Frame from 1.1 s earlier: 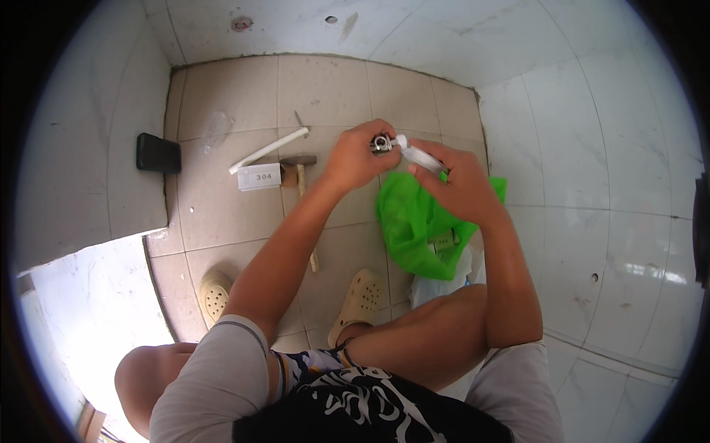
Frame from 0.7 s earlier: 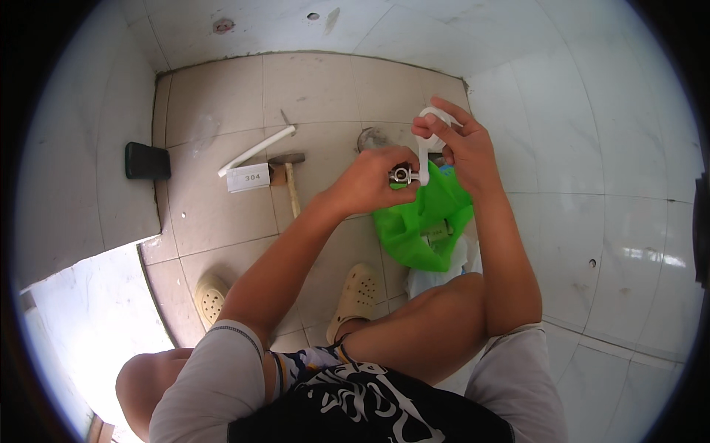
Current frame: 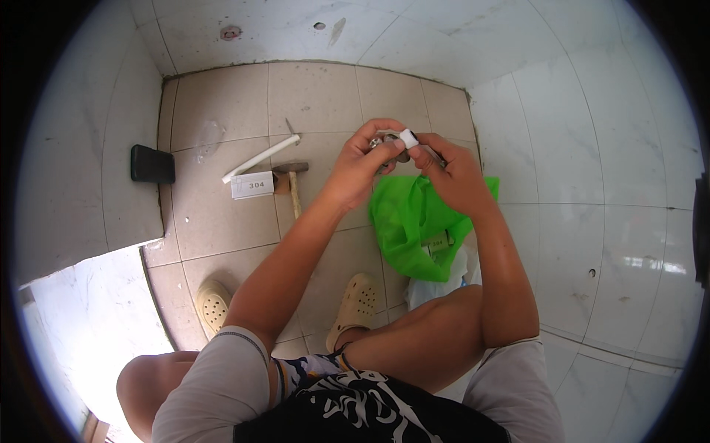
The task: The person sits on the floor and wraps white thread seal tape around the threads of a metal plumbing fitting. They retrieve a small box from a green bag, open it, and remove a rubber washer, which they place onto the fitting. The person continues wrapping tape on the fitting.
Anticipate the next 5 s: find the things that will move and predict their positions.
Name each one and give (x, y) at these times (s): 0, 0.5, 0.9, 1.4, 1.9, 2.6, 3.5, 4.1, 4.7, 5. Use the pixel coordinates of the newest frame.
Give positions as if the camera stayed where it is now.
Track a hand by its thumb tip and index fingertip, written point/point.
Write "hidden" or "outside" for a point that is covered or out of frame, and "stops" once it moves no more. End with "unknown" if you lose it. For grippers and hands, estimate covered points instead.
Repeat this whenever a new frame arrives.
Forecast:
chrome metal plumbing fitting: (394, 142) (385, 147) (384, 153) (385, 147) (382, 148) (386, 159) (380, 164) (324, 171) (319, 196) (322, 198)
white thread seal tape roll: (434, 156) (430, 167) (422, 165) (422, 161) (420, 166) (424, 162) (380, 190) (365, 201) (332, 245) (332, 245)
green bag: (419, 227) (419, 227) (419, 227) (419, 227) (419, 227) (419, 227) (419, 227) (419, 227) (419, 227) (436, 222)
left hand: (397, 141)/(402, 131) (396, 158)/(402, 148) (393, 163)/(397, 148) (401, 152)/(397, 139) (394, 157)/(392, 150) (403, 161)/(398, 157) (396, 154)/(385, 153) (338, 156)/(333, 162) (327, 203)/(314, 191) (375, 206)/(369, 190)
right hand: (412, 152)/(409, 143) (409, 158)/(408, 148) (406, 157)/(405, 146) (407, 153)/(407, 144) (405, 164)/(402, 159) (407, 157)/(408, 154) (420, 155)/(429, 154) (358, 207)/(366, 191) (356, 241)/(361, 239) (433, 247)/(438, 246)

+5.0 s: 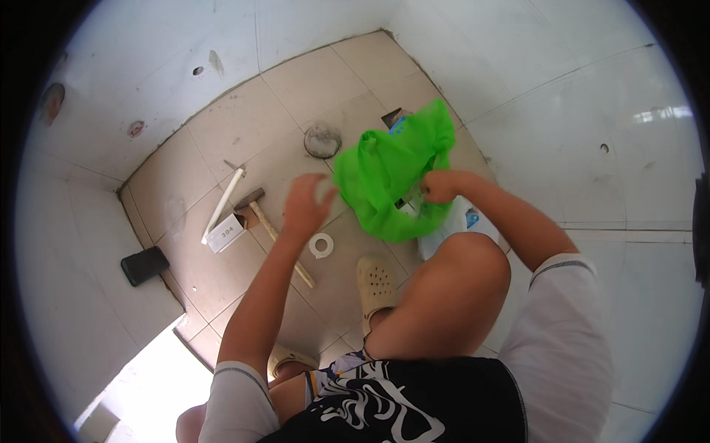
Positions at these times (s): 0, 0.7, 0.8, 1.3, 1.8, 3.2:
green bag: (394, 177) (408, 163) (405, 165) (395, 163) (395, 167) (388, 195)
left hand: (335, 191)/(322, 179) (356, 207)/(345, 197) (350, 202)/(341, 190) (344, 191)/(352, 174) (345, 197)/(361, 182) (324, 146)/(308, 97)
right hand: (421, 197)/(427, 193) (396, 193)/(399, 181) (392, 187)/(394, 174) (376, 178)/(376, 153) (372, 172)/(369, 151) (333, 123)/(330, 96)

